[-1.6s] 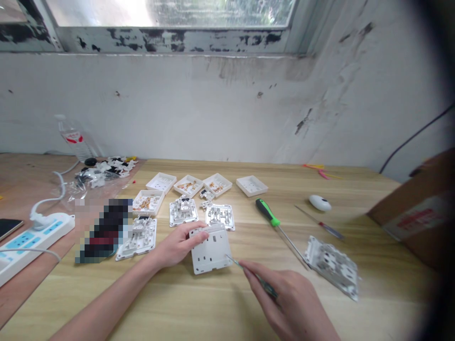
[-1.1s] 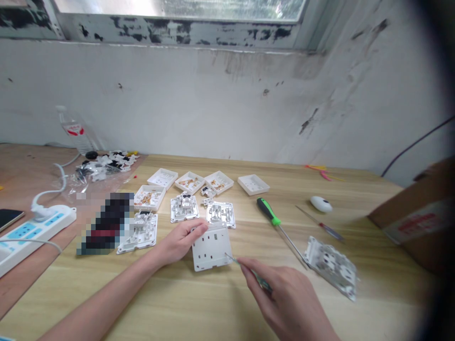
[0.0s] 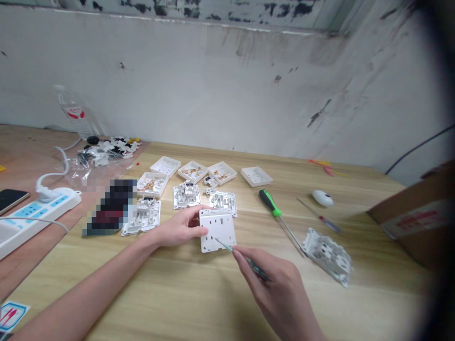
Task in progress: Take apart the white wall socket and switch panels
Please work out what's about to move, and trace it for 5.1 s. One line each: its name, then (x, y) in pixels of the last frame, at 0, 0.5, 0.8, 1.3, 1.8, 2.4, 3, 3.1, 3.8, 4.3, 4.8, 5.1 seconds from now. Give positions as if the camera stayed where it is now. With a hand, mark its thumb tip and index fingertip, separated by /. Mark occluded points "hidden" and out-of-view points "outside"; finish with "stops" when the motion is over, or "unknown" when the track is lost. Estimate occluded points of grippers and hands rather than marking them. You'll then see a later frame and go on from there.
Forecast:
small dark green screwdriver: (247, 260) (231, 261) (220, 246) (218, 255) (214, 253) (217, 254) (228, 253) (230, 253) (245, 253) (237, 267) (235, 263) (234, 261)
left hand: (210, 232)/(217, 215) (210, 231)/(218, 221) (211, 225)/(215, 222) (212, 221)/(215, 214) (214, 227)/(216, 221) (214, 228)/(218, 218) (215, 225)/(220, 219) stops
right hand: (242, 255)/(231, 253) (234, 256)/(228, 266) (237, 268)/(222, 258) (232, 277)/(214, 248) (227, 272)/(214, 255) (239, 284)/(219, 256) (241, 278)/(221, 251) (241, 269)/(222, 249) (236, 250)/(225, 242) (230, 259)/(216, 246) (231, 271)/(214, 246) (230, 263)/(213, 246)

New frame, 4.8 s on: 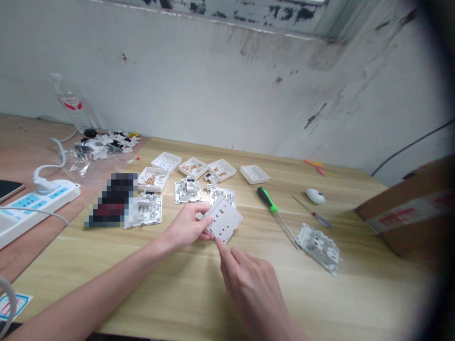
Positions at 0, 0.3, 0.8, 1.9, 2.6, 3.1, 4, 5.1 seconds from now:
white wall socket panel: (223, 220) (225, 220) (226, 219) (241, 261) (232, 260) (232, 260) (226, 253) (230, 250)
small dark green screwdriver: (239, 252) (238, 250) (236, 246) (277, 251) (268, 229) (268, 229) (273, 238) (244, 237)
small white and black socket module: hidden hidden hidden (258, 257) (250, 260) (257, 249) (257, 227) (257, 227)
left hand: (218, 218)/(221, 213) (219, 218)/(222, 214) (222, 221)/(223, 216) (227, 272)/(233, 260) (228, 265)/(228, 244) (224, 264)/(227, 242) (220, 262)/(224, 234) (215, 268)/(225, 234)
right hand: (233, 261)/(216, 238) (232, 254)/(215, 238) (227, 242)/(216, 240) (263, 258)/(258, 239) (239, 267)/(235, 242) (244, 256)/(240, 244) (274, 243)/(267, 234) (245, 256)/(231, 242)

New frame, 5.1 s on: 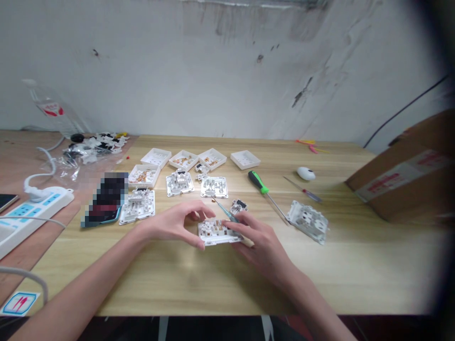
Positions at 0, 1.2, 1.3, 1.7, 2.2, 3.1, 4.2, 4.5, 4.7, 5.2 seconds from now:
white wall socket panel: (220, 232) (216, 214) (216, 213) (214, 211) (213, 215) (212, 217) (213, 215) stops
small dark green screwdriver: (232, 218) (248, 202) (249, 203) (237, 222) (220, 214) (215, 207) (229, 197) (237, 211) (235, 215) (236, 228)
left hand: (205, 249)/(215, 218) (207, 208)/(208, 201) (207, 210)/(207, 201) (206, 210)/(206, 200) (209, 213)/(211, 202) (208, 215)/(212, 208) (208, 214)/(212, 206) (206, 222)/(211, 203) (207, 221)/(211, 202) (206, 215)/(210, 202)
right hand: (236, 235)/(221, 224) (243, 204)/(235, 199) (246, 208)/(238, 197) (230, 222)/(221, 213) (229, 224)/(220, 217) (226, 211)/(229, 220) (229, 199)/(235, 211) (232, 213)/(226, 216) (230, 214)/(223, 216) (232, 225)/(227, 229)

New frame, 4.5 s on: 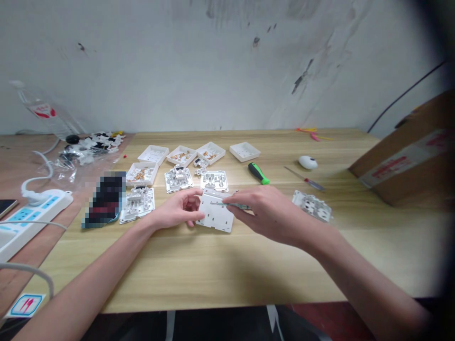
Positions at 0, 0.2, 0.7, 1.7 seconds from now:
small dark green screwdriver: (238, 205) (236, 208) (238, 222) hidden
right hand: (233, 207)/(227, 210) (230, 208)/(224, 210) (234, 218)/(228, 222) (229, 218)/(232, 229)

